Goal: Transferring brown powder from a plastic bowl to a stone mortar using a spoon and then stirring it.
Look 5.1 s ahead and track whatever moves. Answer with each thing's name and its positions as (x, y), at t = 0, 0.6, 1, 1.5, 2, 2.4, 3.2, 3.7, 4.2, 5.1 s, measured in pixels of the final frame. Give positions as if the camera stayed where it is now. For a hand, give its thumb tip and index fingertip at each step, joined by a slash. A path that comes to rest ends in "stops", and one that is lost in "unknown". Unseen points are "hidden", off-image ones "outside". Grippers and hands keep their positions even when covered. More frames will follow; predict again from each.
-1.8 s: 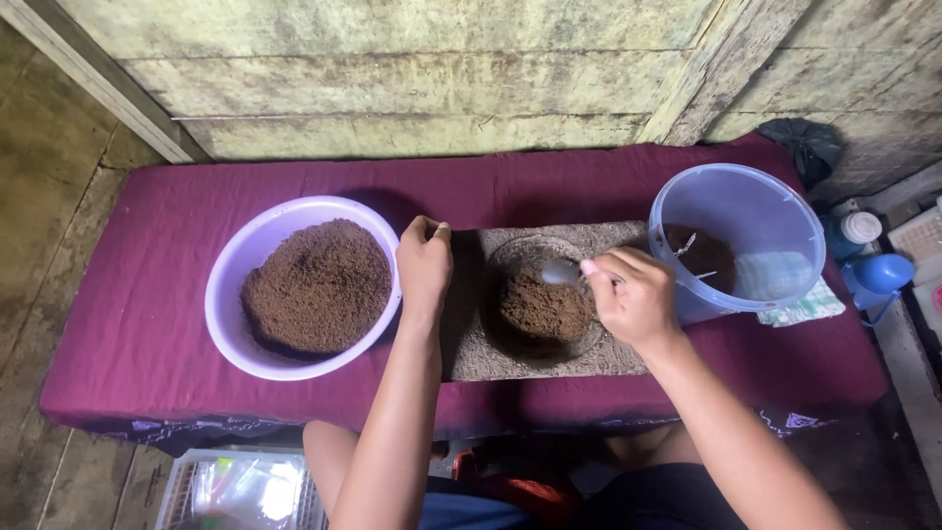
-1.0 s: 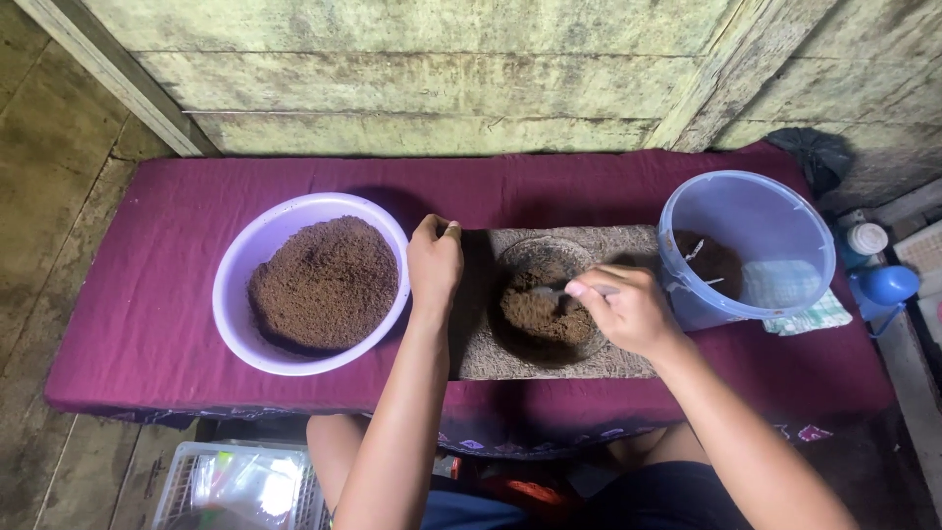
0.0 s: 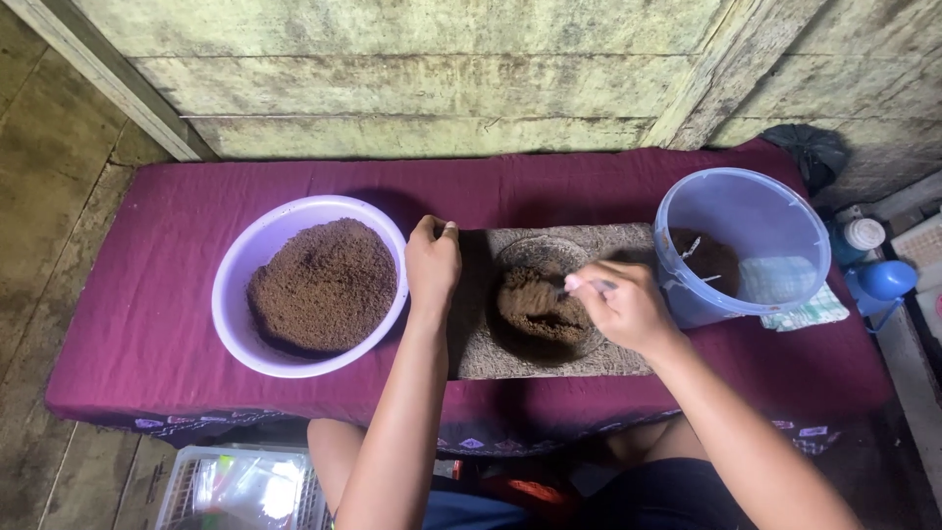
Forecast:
metal spoon: (574, 290) (569, 284) (569, 280) (574, 267) (574, 281) (579, 276) (615, 263) (618, 263) (641, 256) (424, 205)
left hand: (452, 229)/(457, 237) (452, 230)/(457, 235) (451, 229)/(456, 235) (451, 222)/(456, 229) (456, 221)/(457, 226) (457, 219)/(458, 223) (470, 230)/(488, 210) (470, 228)/(491, 209) (502, 239)/(531, 222) (264, 272)/(295, 233)
right hand: (577, 280)/(575, 301) (576, 268)/(580, 289) (578, 262)/(585, 281) (592, 258)/(584, 269) (581, 282)/(576, 293) (590, 261)/(585, 276) (641, 243)/(626, 253) (652, 237)/(636, 245) (680, 230)/(664, 241) (447, 170)/(438, 188)

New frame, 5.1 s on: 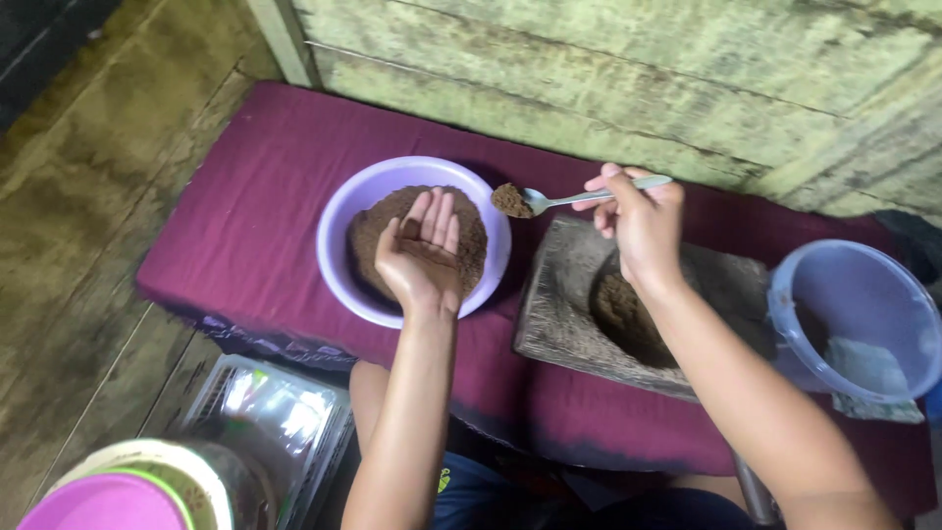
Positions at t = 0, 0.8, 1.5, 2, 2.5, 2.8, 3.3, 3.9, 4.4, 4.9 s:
metal spoon: (571, 197) (536, 188) (669, 295) (670, 292) (682, 321) (663, 331) (671, 322) (670, 317) (674, 320) (688, 319)
left hand: (393, 218)/(426, 189) (367, 236)/(393, 209) (575, 217)/(571, 223) (580, 223)/(578, 238) (580, 225)/(580, 239) (578, 224)/(579, 241) (578, 224)/(577, 240) (584, 225)/(584, 239) (579, 226)/(576, 241) (580, 228)/(577, 245)
right hand: (610, 170)/(591, 185) (563, 186)/(549, 186) (696, 290)/(682, 294) (694, 299)/(678, 295) (712, 325)/(694, 328) (689, 329)/(674, 330) (683, 333)/(671, 332) (682, 329)/(672, 323) (689, 334)/(677, 325) (706, 326)/(691, 318)

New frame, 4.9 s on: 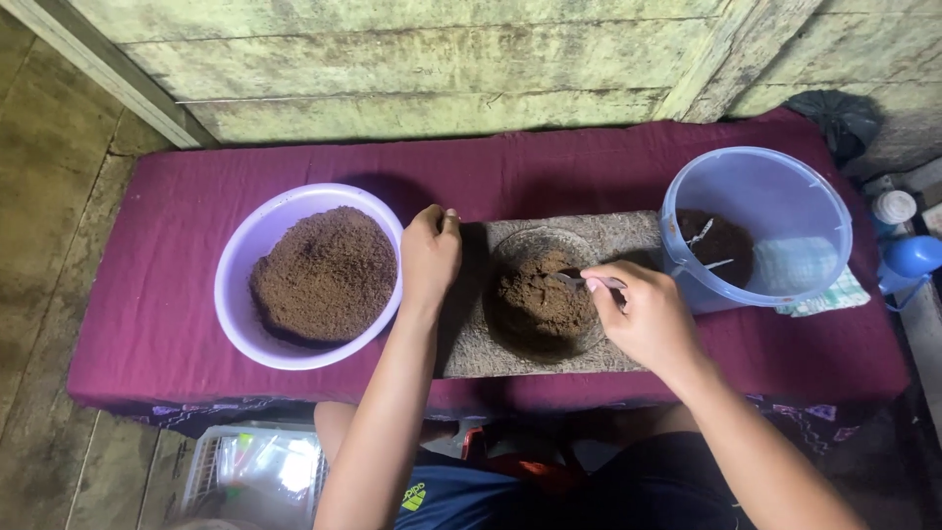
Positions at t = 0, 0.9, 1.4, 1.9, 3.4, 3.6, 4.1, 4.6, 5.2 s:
metal spoon: (578, 281) (573, 288) (581, 277) (603, 281) (636, 265) (658, 257) (684, 247) (580, 225) (314, 247)
left hand: (451, 217)/(460, 234) (450, 218)/(460, 234) (451, 217)/(460, 235) (451, 212)/(461, 227) (442, 211)/(428, 184) (449, 230)/(474, 208) (504, 239)/(548, 216) (425, 224)/(467, 193) (213, 302)/(240, 260)
right hand: (598, 284)/(581, 280) (590, 288)/(581, 291) (612, 289)/(588, 286) (619, 292)/(602, 292) (668, 255)/(656, 246) (700, 248)/(688, 241) (729, 242)/(718, 235) (624, 212)/(610, 208) (352, 251)/(325, 245)

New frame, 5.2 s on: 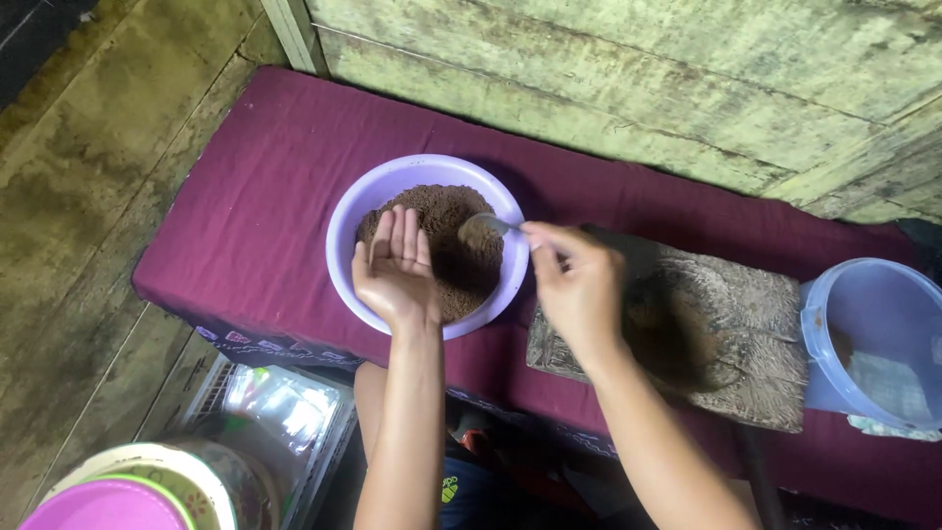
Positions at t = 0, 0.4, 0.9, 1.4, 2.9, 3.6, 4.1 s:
metal spoon: (506, 228) (507, 236) (622, 264) (784, 311) (697, 377) (705, 343) (701, 345)
left hand: (358, 245)/(387, 211) (353, 251)/(381, 218) (428, 243)/(453, 213) (653, 171)/(646, 164) (616, 227)/(606, 257) stops
right hand: (541, 244)/(521, 230) (533, 250)/(515, 234) (654, 283)/(646, 262) (814, 334)/(811, 315) (721, 387)/(706, 380) (729, 366)/(712, 351) (726, 368)/(709, 354)

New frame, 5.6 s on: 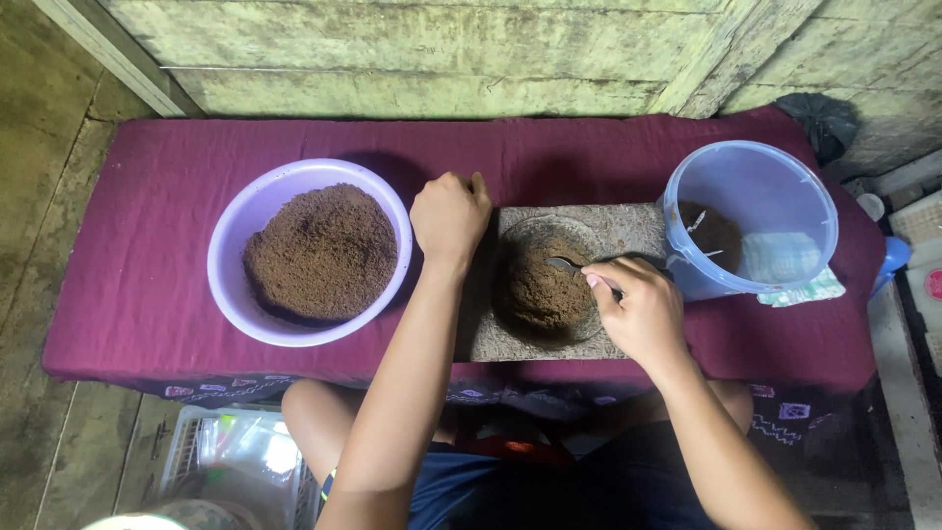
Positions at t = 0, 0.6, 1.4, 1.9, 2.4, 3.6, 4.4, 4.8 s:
metal spoon: (574, 268) (577, 264) (576, 273) (593, 268) (610, 245) (668, 231) (537, 206) (300, 224)
left hand: (468, 179)/(472, 214) (467, 180)/(470, 214) (468, 178)/(470, 212) (465, 177)/(467, 213) (470, 157)/(471, 172) (472, 208)/(514, 187) (347, 223)/(397, 183) (121, 313)/(161, 247)
right hand: (594, 281)/(586, 278) (595, 275)/(582, 271) (596, 284)/(584, 282) (614, 274)/(603, 266) (641, 240)/(630, 231) (712, 226)/(699, 219) (575, 194)/(561, 189) (332, 232)/(305, 227)

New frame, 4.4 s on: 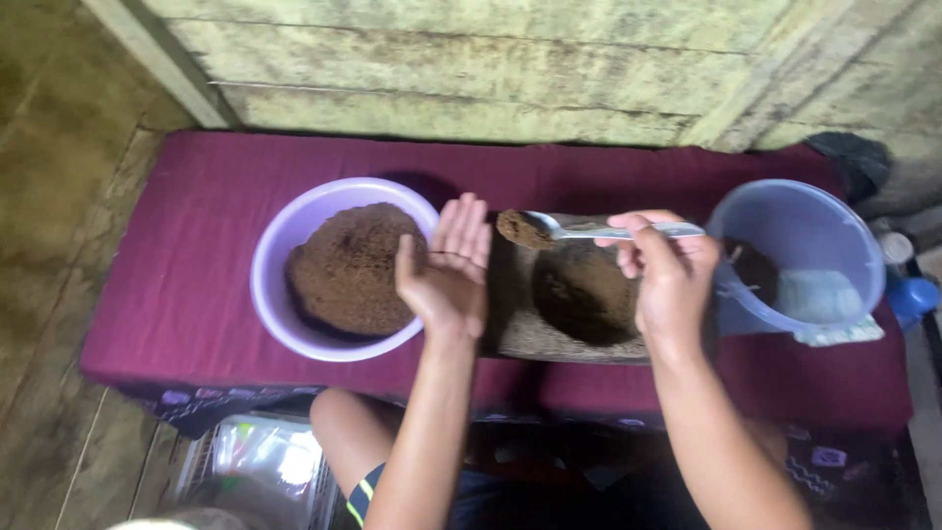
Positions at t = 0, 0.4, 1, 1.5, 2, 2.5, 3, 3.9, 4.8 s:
metal spoon: (592, 231) (365, 235) (607, 264) (616, 281) (620, 285) (608, 297) (588, 297) (593, 292) (625, 282)
left hand: (402, 236)/(451, 202) (187, 309)/(226, 249) (490, 172)/(491, 166) (516, 191)/(518, 215) (517, 192)/(517, 218) (521, 192)/(521, 213) (521, 193)/(519, 215) stops
right hand: (631, 222)/(617, 217) (394, 245)/(370, 239) (639, 260)/(619, 259) (639, 278)/(624, 277) (644, 302)/(623, 297) (612, 295)/(602, 299) (617, 312)/(594, 304) (619, 296)/(597, 292) (642, 306)/(621, 295)

